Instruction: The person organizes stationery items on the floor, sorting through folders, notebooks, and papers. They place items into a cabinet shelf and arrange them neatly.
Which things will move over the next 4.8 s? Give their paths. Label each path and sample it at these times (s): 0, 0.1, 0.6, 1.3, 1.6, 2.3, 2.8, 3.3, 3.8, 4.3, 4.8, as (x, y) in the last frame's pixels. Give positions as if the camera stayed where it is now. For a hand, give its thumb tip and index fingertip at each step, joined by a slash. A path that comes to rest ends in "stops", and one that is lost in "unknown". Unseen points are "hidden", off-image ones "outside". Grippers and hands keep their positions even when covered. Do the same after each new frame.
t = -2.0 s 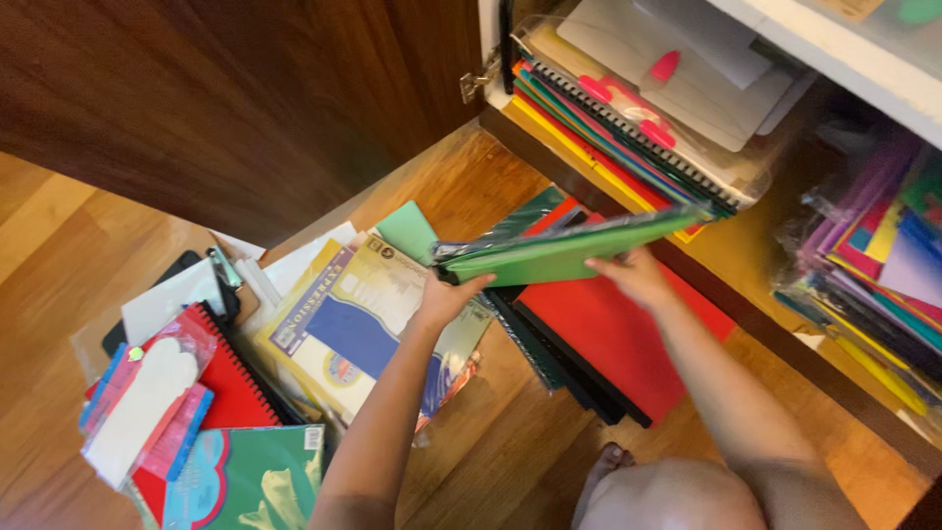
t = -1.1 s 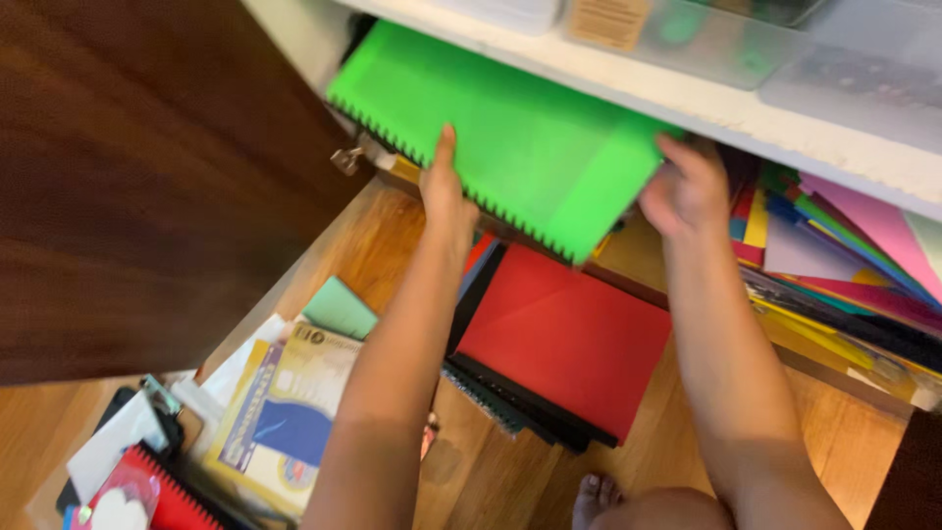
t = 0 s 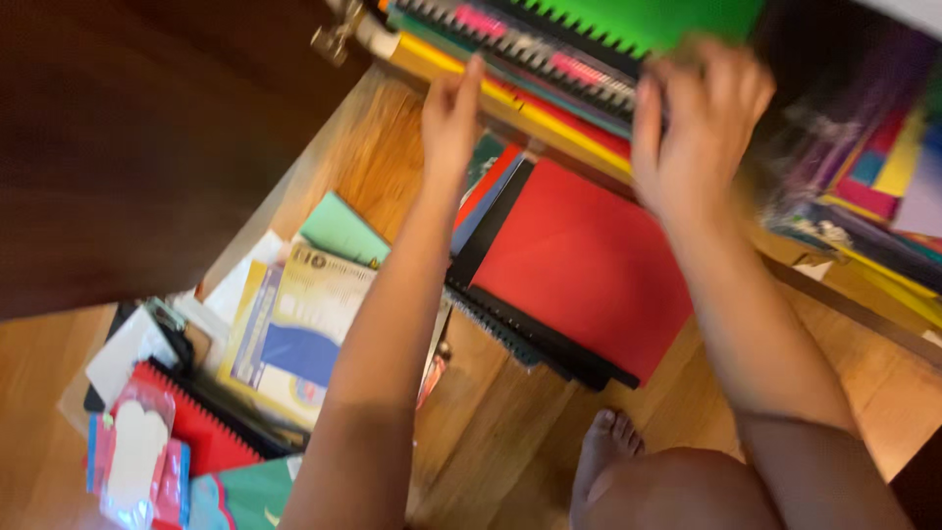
stack of folders with red cover: (581, 272) (581, 272) (546, 267) (503, 181) (512, 179) (505, 172) (517, 186) (470, 179) outside outside outside
left hand: (472, 80)/(471, 99) (446, 175)/(445, 177) (480, 287)/(466, 280) (397, 286)/(368, 247) (417, 252)/(362, 199) (428, 233)/(354, 191) (433, 247)/(362, 185) (405, 227)/(387, 206) (431, 8)/outside outside outside
right hand: (638, 111)/(647, 101) (586, 188)/(589, 183) (567, 241)/(599, 189) (555, 208)/(545, 164) (567, 201)/(567, 162) (556, 180)/(569, 121) (571, 186)/(563, 160) (556, 204)/(548, 176) outside outside outside

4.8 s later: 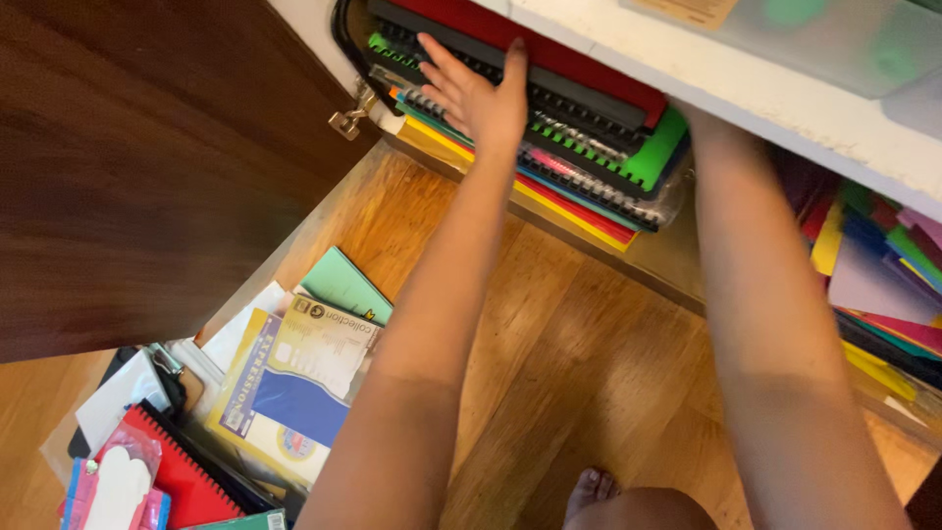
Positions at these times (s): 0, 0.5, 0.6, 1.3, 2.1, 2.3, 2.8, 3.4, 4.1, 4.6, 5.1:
stack of folders with red cover: (537, 66) (548, 71) (577, 98) stops
glossy red spiral notebook: (174, 478) (174, 478) (174, 478) (174, 478) (174, 478) (174, 478) (143, 512) (347, 364) (338, 271) (452, 219) (582, 89)
green paper pack with blue cloud label: (243, 523) (243, 523) (243, 523) (243, 523) (243, 523) (243, 523) outside (290, 527) (290, 491) stops
beige and blue Collection paper pack: (316, 368) (316, 368) (316, 368) (351, 397) (333, 409) (331, 368) stops
pink and blue packet with white cutouts: (115, 489) (115, 489) (115, 489) (115, 489) (115, 489) (115, 489) outside (136, 509) stops
left hand: (517, 45)/(417, 39) (447, 216)/(424, 195) (431, 249)/(415, 229) (308, 456)/(262, 476) (264, 470)/(236, 476) outside outside (250, 497)/(186, 527) (344, 376)/(330, 348) (386, 323)/(383, 275) (597, 92)/(580, 69)
right hand: (688, 15)/outside (544, 174)/(541, 127) (514, 212)/(505, 175) (378, 400)/(371, 383) (303, 430)/(284, 402) (243, 485)/(247, 467) (188, 519)/(186, 489) (400, 345)/(389, 332) (450, 305)/(422, 252) (564, 208)/(555, 152) (693, 104)/(670, 74)

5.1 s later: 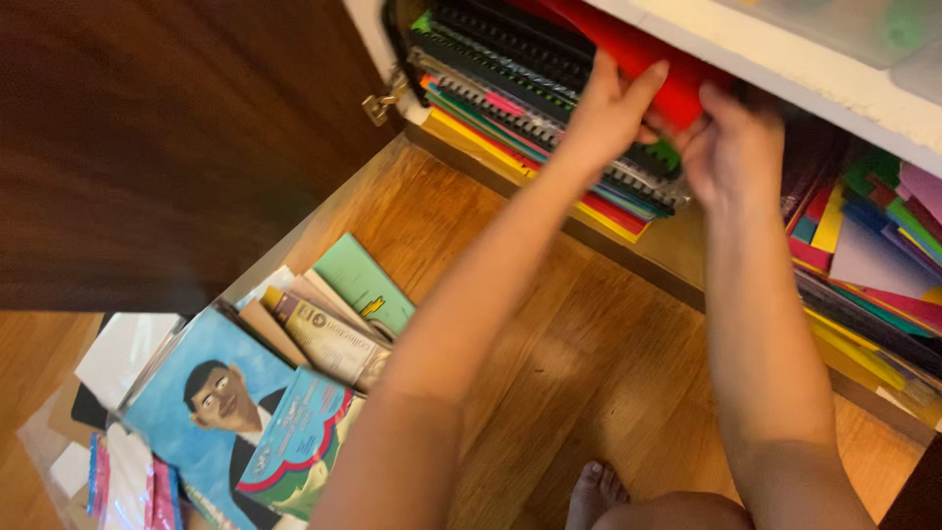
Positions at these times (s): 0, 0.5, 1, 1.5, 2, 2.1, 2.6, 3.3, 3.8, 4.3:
green paper pack with blue cloud label: (309, 449) (309, 449) (309, 449) (311, 466) (312, 434) (323, 422) (369, 339) (500, 431) stops
portrait painting of a man: (218, 412) (218, 412) (218, 412) (218, 412) (230, 375) (230, 374) (249, 356) (260, 355) (261, 391) (272, 397)
blue pack of clear sheet protectors: hidden hidden hidden hidden outside outside (337, 465) (386, 440) (398, 494) (398, 494)
left hand: (659, 65)/(638, 45) (589, 90)/(593, 28) (498, 207)/(480, 162) (261, 436)/(233, 431) (227, 457)/(195, 473) (235, 454)/(198, 469) (284, 437)/(249, 450) (259, 445)/(246, 459) (246, 465)/(238, 470) (279, 448)/(229, 469)
right hand: (756, 77)/(731, 51) (708, 59)/(726, 42) (581, 183)/(578, 150) (303, 426)/(290, 411) (241, 475)/(207, 438) (247, 461)/(216, 424) (285, 401)/(272, 373) (293, 326)/(295, 301) (315, 389)/(327, 339) (321, 378)/(313, 333)

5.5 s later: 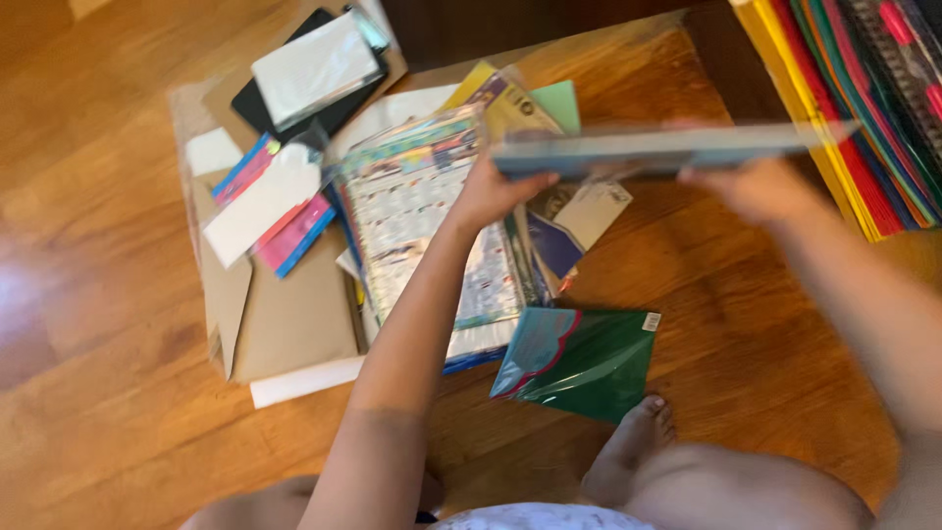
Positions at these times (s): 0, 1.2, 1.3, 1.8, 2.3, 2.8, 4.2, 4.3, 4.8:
portrait painting of a man: (670, 150) (692, 203) stops
stack of plastic-wrapped printed charts: (427, 236) (441, 215) (438, 215) (479, 190) (442, 216) (451, 197) (553, 135) (543, 136) (535, 133)
blue pack of clear sheet protectors: (456, 345) (456, 345) (456, 345) (393, 232) (461, 351) (464, 341) (576, 93) (581, 86) (548, 58)
left hand: (549, 181)/(549, 153) (385, 233)/(356, 229) (392, 234)/(366, 227) (386, 240)/(358, 230) (390, 240)/(366, 248) (393, 230)/(373, 218) (468, 174)/(406, 122) (470, 171)/(408, 117) (462, 171)/(453, 159)
right hand: (681, 183)/(674, 143) (511, 220)/(508, 195) (493, 213)/(500, 184) (543, 181)/(532, 167) (492, 211)/(509, 188) (511, 200)/(508, 173) (610, 132)/(629, 62) (607, 133)/(620, 73) (592, 129)/(603, 92)

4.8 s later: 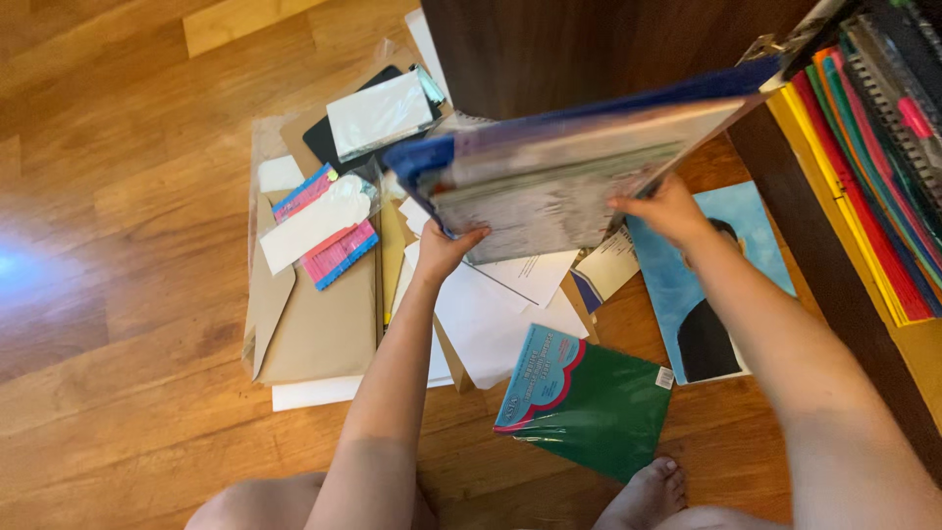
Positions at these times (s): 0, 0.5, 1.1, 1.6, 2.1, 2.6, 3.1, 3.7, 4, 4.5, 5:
stack of plastic-wrapped printed charts: (559, 203) (575, 214) (707, 290) (723, 299) (765, 234) (793, 256) (751, 219) (704, 282) (704, 276) (681, 274) (549, 255)
blue pack of clear sheet protectors: (574, 132) (452, 210) (608, 228) (627, 237) (648, 155) (856, 214) (642, 125) (621, 233) stops
wrapped dark green folder pack: hidden (730, 243) (840, 316) (862, 315) outside outside (935, 244) (810, 253) (815, 244) stops
left hand: (484, 230)/(477, 218) (489, 243)/(496, 233) (643, 309)/(643, 298) (659, 316)/(653, 304) (678, 256)/(671, 232) (660, 243)/(657, 208) (663, 240)/(655, 223) (651, 286)/(638, 289) (647, 302)/(624, 266) (621, 277)/(609, 262) (511, 246)/(498, 237)
right hand: (613, 201)/(625, 167) (675, 201)/(686, 165) (771, 279)/(774, 273) (788, 293)/(797, 285) (854, 276)/(910, 263) (813, 276)/(835, 254) (811, 282)/(819, 266) (763, 293)/(791, 272) (750, 291)/(786, 280) (728, 287)/(762, 272) (741, 281)/(797, 267)

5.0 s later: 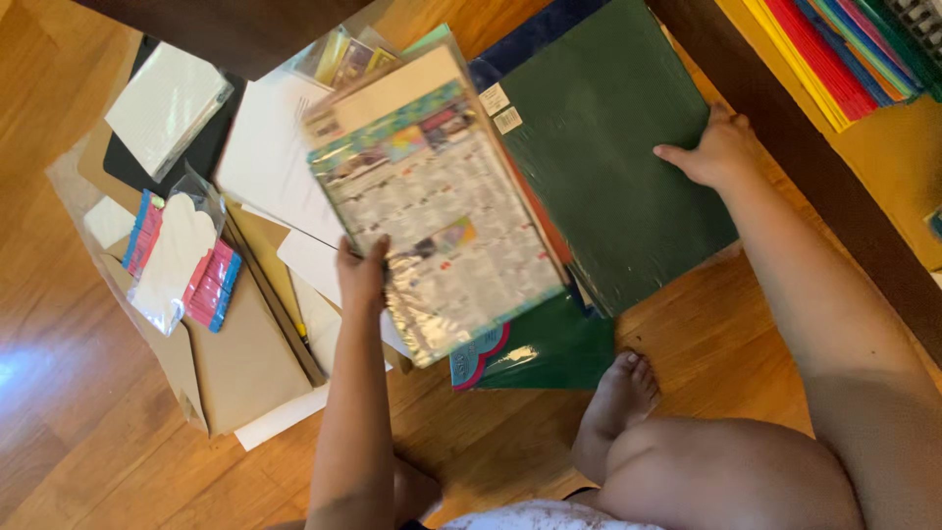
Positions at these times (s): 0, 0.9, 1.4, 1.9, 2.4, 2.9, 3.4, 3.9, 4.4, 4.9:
stack of plastic-wrapped printed charts: (434, 218) (307, 247) stops
blue pack of clear sheet protectors: (530, 44) (514, 141) (465, 142) (415, 176) (421, 172) (445, 182) (428, 170) (779, 61) outside outside
wrapped dark green folder pack: (618, 155) (656, 119) (673, 122) (647, 164) (657, 179) stops
wrapped dark green folder pack: hidden hidden hidden (500, 65) (489, 88) (467, 121) (446, 153) (426, 185) stops
left hand: (385, 234)/(371, 227) (534, 172)/(529, 162) (440, 176)/(434, 167) (362, 224)/(356, 217) (367, 243)/(336, 224) (401, 255)/(391, 239) (351, 265)/(345, 245) (584, 125)/(585, 88) outside outside
right hand: (656, 149)/(717, 101) (738, 116)/(731, 102) (758, 118)/(774, 101) (581, 195)/(563, 157) (572, 185)/(558, 139) (555, 183)/(565, 149) (602, 123)/(570, 137) outside outside outside

